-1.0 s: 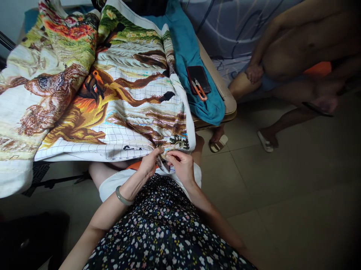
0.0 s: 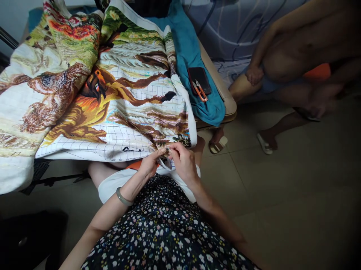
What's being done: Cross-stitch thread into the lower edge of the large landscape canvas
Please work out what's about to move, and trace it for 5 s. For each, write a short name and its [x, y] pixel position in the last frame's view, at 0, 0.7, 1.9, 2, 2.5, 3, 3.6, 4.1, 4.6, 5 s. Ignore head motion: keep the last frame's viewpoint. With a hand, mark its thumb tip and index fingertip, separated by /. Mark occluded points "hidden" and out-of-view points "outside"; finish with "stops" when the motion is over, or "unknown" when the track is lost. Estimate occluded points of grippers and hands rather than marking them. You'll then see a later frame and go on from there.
needle with pale thread: [168, 149] [191, 144] [170, 152] [170, 152] [167, 156] [167, 155] [168, 155] [168, 154] [183, 144] [248, 112]
right hand: [171, 149]/[169, 149] [192, 146]/[192, 147] [173, 155]/[168, 152] [173, 155]/[168, 152] [170, 156]/[168, 156] [168, 156]/[169, 157] [169, 156]/[168, 157] [168, 154]/[169, 155] [179, 141]/[180, 144] [240, 112]/[235, 120]

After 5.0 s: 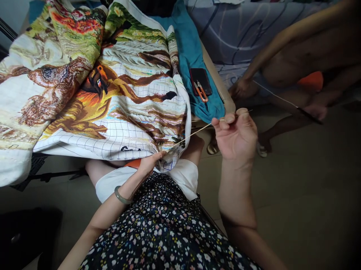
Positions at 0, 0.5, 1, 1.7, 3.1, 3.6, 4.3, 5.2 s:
needle with pale thread: [247, 112] [276, 113] [168, 152] [168, 152] [173, 145] [207, 145] [169, 152] [166, 153]
right hand: [240, 112]/[235, 120] [264, 111]/[264, 117] [172, 155]/[167, 153] [169, 153]/[166, 152] [175, 143]/[175, 146] [200, 141]/[200, 145] [173, 154]/[166, 151] [167, 155]/[166, 155]

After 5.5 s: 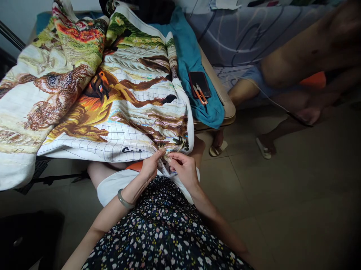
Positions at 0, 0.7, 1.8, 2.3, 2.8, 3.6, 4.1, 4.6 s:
needle with pale thread: [166, 155] [166, 155] [167, 156] [167, 156] [168, 155] [221, 142] [168, 154] [168, 153]
right hand: [169, 159]/[167, 156] [169, 157]/[166, 156] [168, 156]/[166, 157] [168, 156]/[166, 157] [169, 156]/[167, 156] [215, 141]/[215, 145] [172, 156]/[166, 154] [171, 155]/[166, 155]

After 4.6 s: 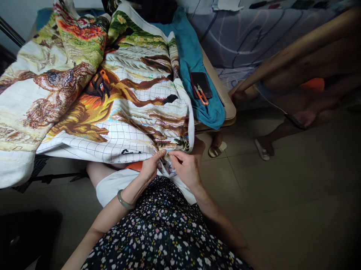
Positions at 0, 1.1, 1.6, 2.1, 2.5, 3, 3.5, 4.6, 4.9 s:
needle with pale thread: [169, 153] [166, 155] [167, 155] [167, 155] [167, 155] [167, 155] [166, 155] [168, 148] [197, 136]
right hand: [171, 155]/[166, 155] [168, 156]/[167, 157] [169, 156]/[167, 157] [169, 156]/[166, 154] [169, 155]/[165, 155] [168, 156]/[166, 156] [168, 155]/[166, 155] [168, 151]/[167, 147] [201, 132]/[198, 135]

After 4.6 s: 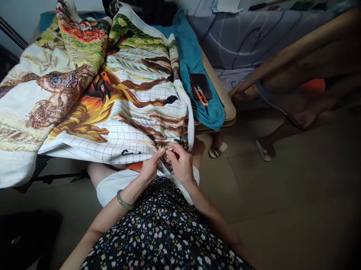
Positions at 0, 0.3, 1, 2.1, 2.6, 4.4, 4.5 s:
needle with pale thread: [168, 149] [196, 136] [168, 154] [166, 156] [166, 156] hidden hidden
right hand: [168, 151]/[167, 148] [200, 132]/[198, 135] [171, 156]/[167, 155] [167, 157]/[166, 158] [167, 157]/[166, 157] unknown

